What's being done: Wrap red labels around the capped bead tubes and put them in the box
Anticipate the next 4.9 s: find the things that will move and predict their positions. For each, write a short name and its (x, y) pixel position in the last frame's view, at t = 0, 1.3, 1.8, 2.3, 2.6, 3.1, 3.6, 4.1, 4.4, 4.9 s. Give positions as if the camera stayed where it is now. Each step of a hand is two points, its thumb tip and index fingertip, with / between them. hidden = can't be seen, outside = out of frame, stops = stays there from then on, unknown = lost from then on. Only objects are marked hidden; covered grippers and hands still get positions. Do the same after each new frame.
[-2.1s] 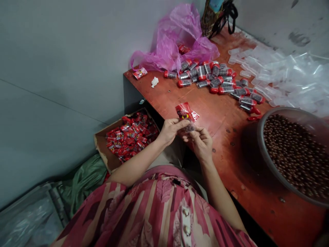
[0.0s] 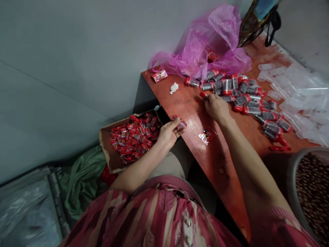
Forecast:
red-capped bead tube: (206, 97) (220, 155) (214, 152) (213, 154) (205, 153) hidden hidden hidden hidden hidden
red printed label sleeve: (179, 123) (215, 135) (208, 134) (205, 135) (200, 141) hidden hidden hidden hidden hidden
red-capped bead tube: (192, 82) (192, 82) (192, 82) (192, 82) (192, 82) (192, 82) (192, 82) (192, 82) (193, 82) (201, 136)
red printed label sleeve: hidden hidden hidden hidden hidden (212, 135) (217, 138) (195, 130) (178, 123) (184, 123)
left hand: (180, 117)/(180, 120) (220, 148)/(215, 150) (216, 146)/(212, 147) (213, 148)/(210, 148) (208, 156)/(203, 156) (210, 144)/(210, 132) (212, 139)/(214, 134) (196, 131)/(192, 136) (180, 122)/(177, 126) (183, 120)/(182, 123)
right hand: (207, 101)/(207, 102) (212, 157)/(208, 157) (206, 155)/(204, 156) (213, 160)/(212, 151) (205, 156)/(207, 154) (226, 154)/(225, 153) (224, 138)/(228, 134) (199, 108)/(198, 106) (191, 86)/(193, 83) (203, 142)/(199, 142)

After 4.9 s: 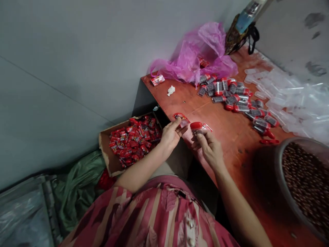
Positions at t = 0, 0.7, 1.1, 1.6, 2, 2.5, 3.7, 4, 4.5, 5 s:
red-capped bead tube: (197, 130) (210, 142) (208, 142) (203, 149) (202, 151) (201, 145) (205, 151) (204, 148) (187, 143) hidden
red printed label sleeve: (181, 120) (208, 129) (207, 129) (204, 137) (209, 140) (200, 130) (205, 135) (206, 139) (185, 138) hidden
left hand: (181, 117)/(180, 120) (214, 138)/(209, 142) (212, 138)/(207, 144) (211, 146)/(201, 150) (209, 149)/(200, 153) (208, 138)/(205, 140) (210, 145)/(213, 147) (210, 148)/(207, 150) (184, 144)/(190, 145) (208, 134)/(210, 129)
right hand: (199, 135)/(196, 136) (210, 148)/(206, 147) (210, 146)/(208, 143) (215, 143)/(211, 142) (224, 137)/(218, 137) (205, 152)/(206, 150) (206, 157)/(207, 156) (206, 155)/(207, 154) (195, 152)/(199, 152) (224, 145)/(220, 150)

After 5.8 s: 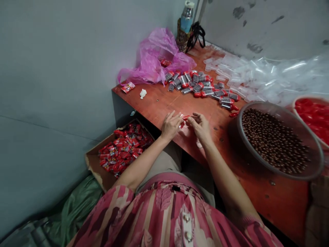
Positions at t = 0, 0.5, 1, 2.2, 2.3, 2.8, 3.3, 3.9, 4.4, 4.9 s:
red-capped bead tube: hidden hidden hidden (185, 126) (185, 126) (187, 126) (171, 129) hidden hidden hidden
red printed label sleeve: (185, 121) (178, 122) (166, 115) (183, 116) (183, 117) (186, 120) (168, 126) hidden hidden hidden
red printed label sleeve: hidden hidden hidden hidden hidden hidden hidden (182, 120) (185, 119) (170, 123)
left hand: (182, 121)/(184, 118) (179, 121)/(177, 127) (165, 112)/(166, 116) (187, 120)/(186, 122) (187, 122)/(186, 123) (190, 125)/(188, 130) (174, 131)/(176, 132) (181, 124)/(180, 117) (183, 124)/(182, 117) (172, 122)/(171, 127)
right hand: (189, 118)/(191, 115) (194, 105)/(191, 101) unknown

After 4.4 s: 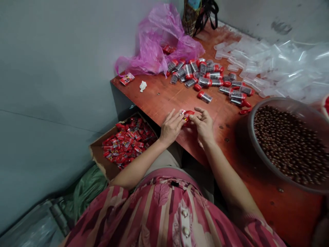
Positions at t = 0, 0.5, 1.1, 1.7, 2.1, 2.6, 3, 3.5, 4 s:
red-capped bead tube: (205, 97) (205, 97) (193, 104) (184, 129) stops
red printed label sleeve: (188, 116) (171, 120) (164, 116) (171, 113) (179, 114) (181, 112) (183, 112) stops
left hand: (185, 121)/(184, 114) (173, 119)/(171, 125) (162, 110)/(164, 115) (171, 110)/(172, 114) (181, 113)/(181, 117) (188, 120)/(188, 124) (189, 123)/(192, 122) (188, 123)/(189, 125) (190, 126)/(189, 129)
right hand: (191, 115)/(195, 109) (183, 116)/(189, 111) (195, 106)/(195, 109) (188, 133)/(187, 130) (189, 132)/(188, 129) (189, 131)/(187, 131) (190, 133)/(188, 131) (189, 133)/(189, 131) (188, 134)/(189, 133)

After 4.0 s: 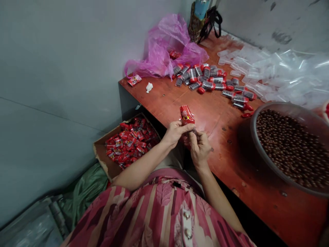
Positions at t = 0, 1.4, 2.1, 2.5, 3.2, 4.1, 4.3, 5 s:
red printed label sleeve: (187, 115) (185, 118) (186, 118) (180, 113) (185, 114) (183, 113) (183, 113) (177, 112)
left hand: (194, 125)/(193, 129) (186, 122)/(187, 126) (187, 122)/(190, 126) (177, 116)/(190, 120) (184, 123)/(184, 123) (181, 122)/(182, 123) (182, 123)/(182, 125) (181, 116)/(183, 121)
right hand: (192, 134)/(193, 133) (194, 132)/(192, 127) (194, 126)/(193, 126) (192, 133)/(194, 127) (191, 133)/(192, 123) (189, 133)/(191, 122) (189, 133)/(192, 122) (186, 135)/(191, 124)

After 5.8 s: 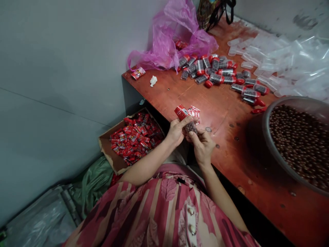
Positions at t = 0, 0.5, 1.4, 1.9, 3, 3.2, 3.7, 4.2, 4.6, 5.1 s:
red-capped bead tube: (189, 126) (182, 126) hidden hidden hidden hidden hidden hidden hidden hidden
red printed label sleeve: (182, 114) (178, 122) hidden hidden hidden hidden hidden hidden hidden hidden
red-capped bead tube: (216, 78) (216, 78) (216, 78) (216, 78) (214, 95) (215, 96) (194, 114) (195, 121) (201, 122) (203, 121)
red printed label sleeve: hidden hidden (193, 114) (197, 109) (174, 106) (176, 107) (174, 107) (189, 107) (196, 108) (199, 106)
left hand: (192, 116)/(194, 119) (186, 128)/(190, 126) (193, 118)/(195, 115) (194, 116)/(195, 115) (176, 105)/(175, 108) (177, 105)/(177, 107) (173, 104)/(175, 107) (191, 105)/(191, 110) (202, 111)/(200, 115) (205, 114)/(205, 113)
right hand: (192, 133)/(193, 129) (185, 133)/(192, 131) (208, 117)/(207, 118) (204, 109)/(208, 106) (221, 98)/(215, 94) (221, 99)/(225, 97) (195, 120)/(196, 119) (195, 128)/(196, 126) (199, 127)/(198, 126) (198, 127)/(197, 126)

